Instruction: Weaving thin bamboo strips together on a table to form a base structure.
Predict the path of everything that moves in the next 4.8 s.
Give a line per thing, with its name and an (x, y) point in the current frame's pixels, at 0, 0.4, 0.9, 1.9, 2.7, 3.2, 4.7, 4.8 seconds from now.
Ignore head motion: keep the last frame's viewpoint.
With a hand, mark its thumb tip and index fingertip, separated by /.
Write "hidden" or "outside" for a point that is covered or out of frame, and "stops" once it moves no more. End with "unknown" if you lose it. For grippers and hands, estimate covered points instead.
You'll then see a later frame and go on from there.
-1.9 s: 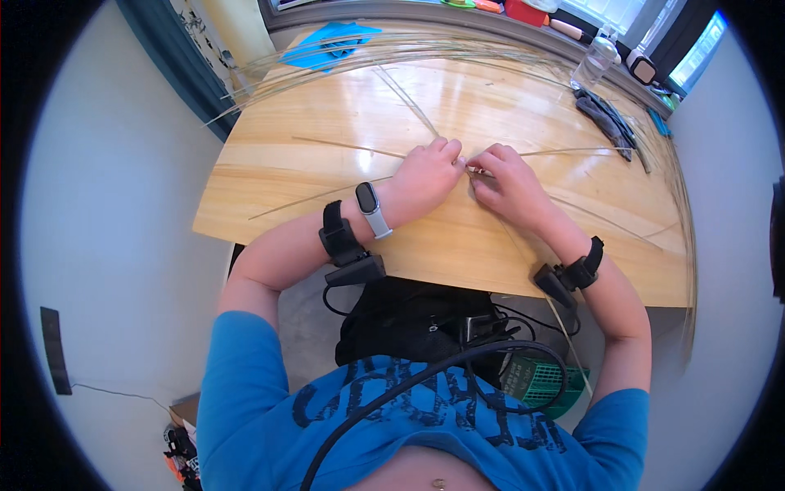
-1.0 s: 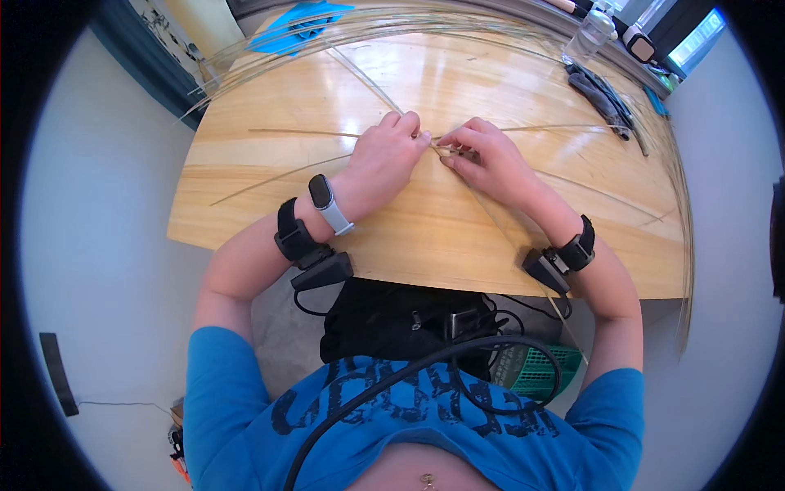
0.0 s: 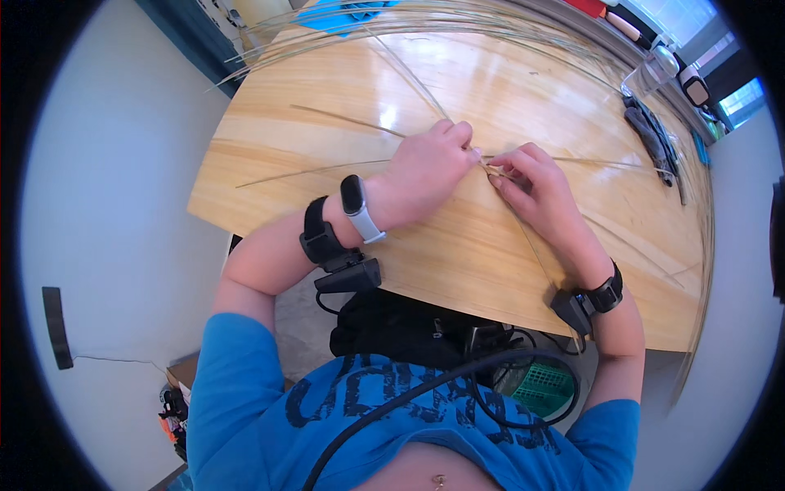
thin bamboo strip: (488, 174) (487, 174) (487, 177) (481, 181) (478, 187) stops
thin bamboo strip: (491, 169) (495, 172) (490, 167) (496, 174) (508, 175) stops
thin bamboo strip: (454, 157) (457, 157) (458, 158) (478, 157) stops
left hand: (464, 165)/(473, 155) (462, 159)/(467, 155) (460, 161)/(469, 157) (439, 183)/(473, 155) stops
right hand: (497, 181)/(495, 166) (496, 183)/(494, 168) (497, 174)/(493, 166) (485, 168)/(493, 160) (690, 232)/(691, 234) (698, 301)/(700, 300) (709, 279)/(707, 288) (713, 277)/(712, 288)

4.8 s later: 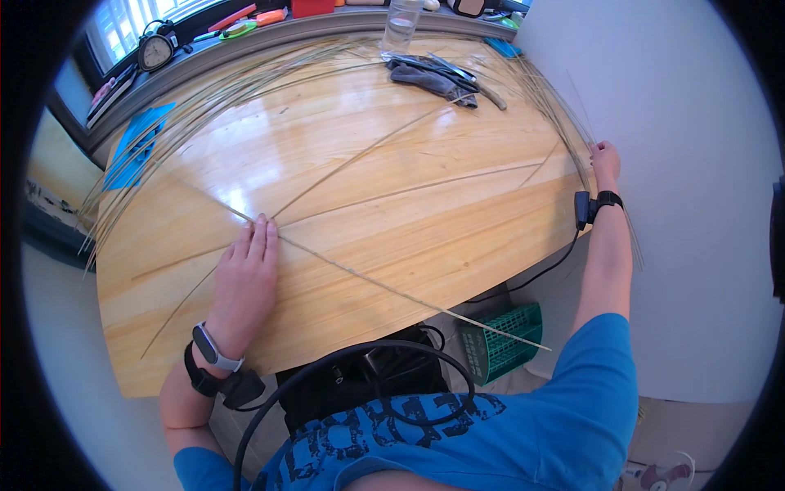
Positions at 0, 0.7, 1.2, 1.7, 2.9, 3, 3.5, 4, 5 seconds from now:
thin bamboo strip: (596, 150) (623, 149) (568, 125) (548, 129) (489, 149) (465, 171) (496, 201) (534, 209) (521, 224)
left hand: (260, 261)/(268, 223) (264, 262)/(272, 220) (269, 260)/(272, 220) (269, 262)/(273, 222) (273, 258)/(275, 219) stops
right hand: (589, 143)/(595, 151) (620, 144)/(624, 152) (559, 122)/(562, 125) (543, 127)/(545, 127) (482, 154)/(463, 133) (470, 181)/(441, 159) (519, 219)/(493, 199) (550, 224)/(531, 209) (536, 225)/(527, 226)

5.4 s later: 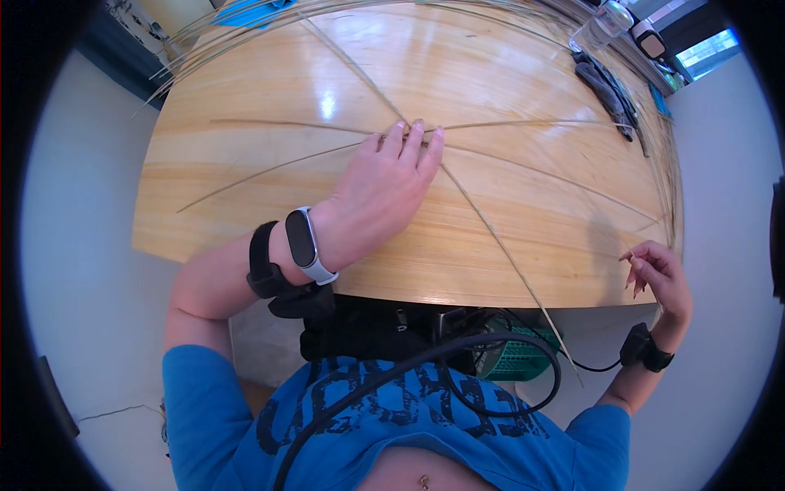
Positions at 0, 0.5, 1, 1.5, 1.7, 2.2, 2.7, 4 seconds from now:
thin bamboo strip: (446, 172) (445, 171) (440, 162) (436, 160) stops
thin bamboo strip: (626, 257) (495, 167) (467, 157) (462, 157) (463, 155) (461, 158) (460, 159) (463, 146)
left hand: (408, 172)/(438, 127) (410, 175)/(428, 133) (411, 179)/(422, 141) (392, 165)/(401, 143) (376, 155)/(377, 143) (373, 156)/(377, 139) (378, 145)/(373, 138) (398, 135)/(389, 127)
right hand: (632, 257)/(626, 258) (472, 172)/(486, 157) (444, 160)/(456, 146) (436, 160)/(452, 147) (436, 159)/(453, 146) (437, 159)/(454, 145) (436, 158)/(452, 147) (433, 145)/(444, 136)

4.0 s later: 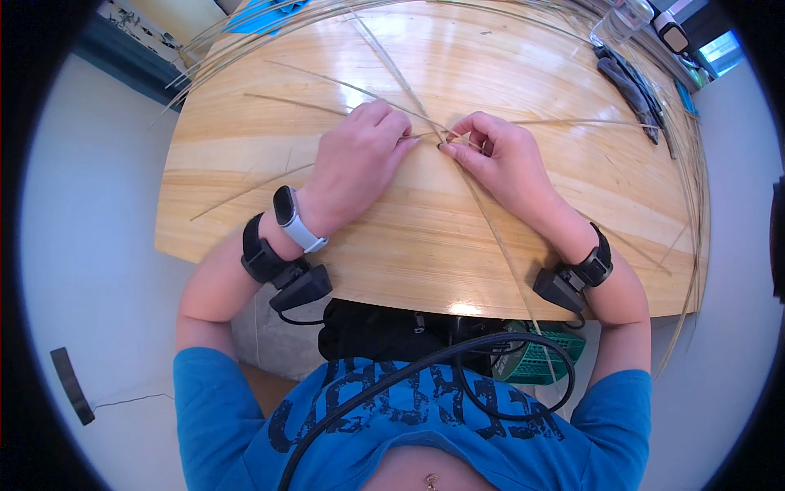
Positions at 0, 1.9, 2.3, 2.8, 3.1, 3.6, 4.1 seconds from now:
left hand: (412, 139)/(403, 132) (423, 135)/(440, 118) (419, 137)/(441, 121) (415, 138)/(438, 118) (415, 143)/(444, 119) stops
right hand: (449, 149)/(461, 139) (450, 140)/(458, 127) stops

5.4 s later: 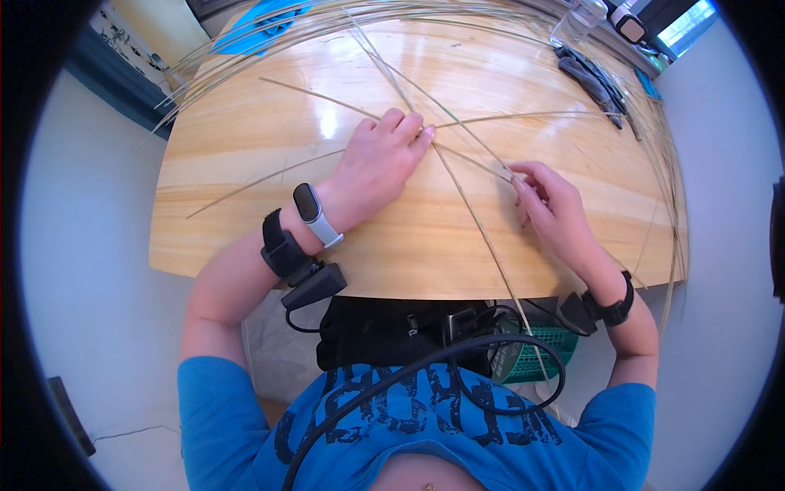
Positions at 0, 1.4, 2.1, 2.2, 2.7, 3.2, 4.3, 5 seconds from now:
thin bamboo strip: (444, 164) (446, 162) (447, 165) (448, 165) (447, 164) (442, 161) (436, 148) (439, 151)
thin bamboo strip: (515, 176) (540, 279) (564, 293) (574, 277) (481, 151) (460, 142) (453, 129) (466, 134)
thin bamboo strip: (449, 150) (457, 153) (457, 151) (458, 151) (453, 149) (442, 146) (435, 142) (433, 141)
left hand: (399, 157)/(428, 131) (399, 156)/(427, 131) (401, 158)/(429, 130) (401, 158)/(431, 130) (401, 156)/(431, 121) (393, 154)/(423, 115) (400, 131)/(404, 123) (398, 135)/(404, 130)
right hand: (517, 186)/(511, 174) (544, 300)/(539, 273) (570, 322)/(566, 292) (576, 309)/(574, 285) (466, 152)/(473, 156) (431, 147)/(443, 136) (432, 139)/(444, 143) (441, 150)/(458, 149)

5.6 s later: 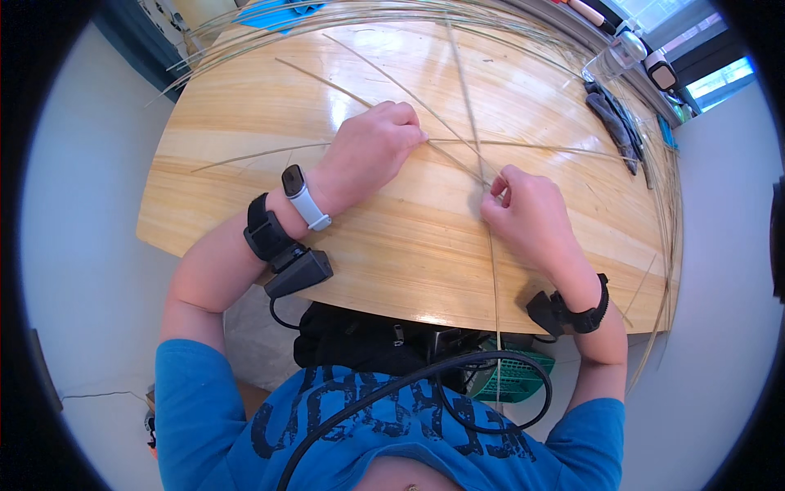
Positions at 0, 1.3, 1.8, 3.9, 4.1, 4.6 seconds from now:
thin bamboo strip: (483, 182) (570, 196) (615, 226) hidden hidden (536, 64)
thin bamboo strip: (500, 177) (577, 182) (622, 220) hidden (748, 139) (542, 79)
thin bamboo strip: (415, 140) (422, 139) (422, 140) (434, 142) (434, 139) (414, 143)
left hand: (414, 143)/(420, 139) (411, 147)/(418, 143) (410, 159)/(425, 136) (431, 196)/(428, 141) stops
right hand: (489, 196)/(499, 193) (569, 185)/(572, 184) (613, 222)/(616, 225) unknown

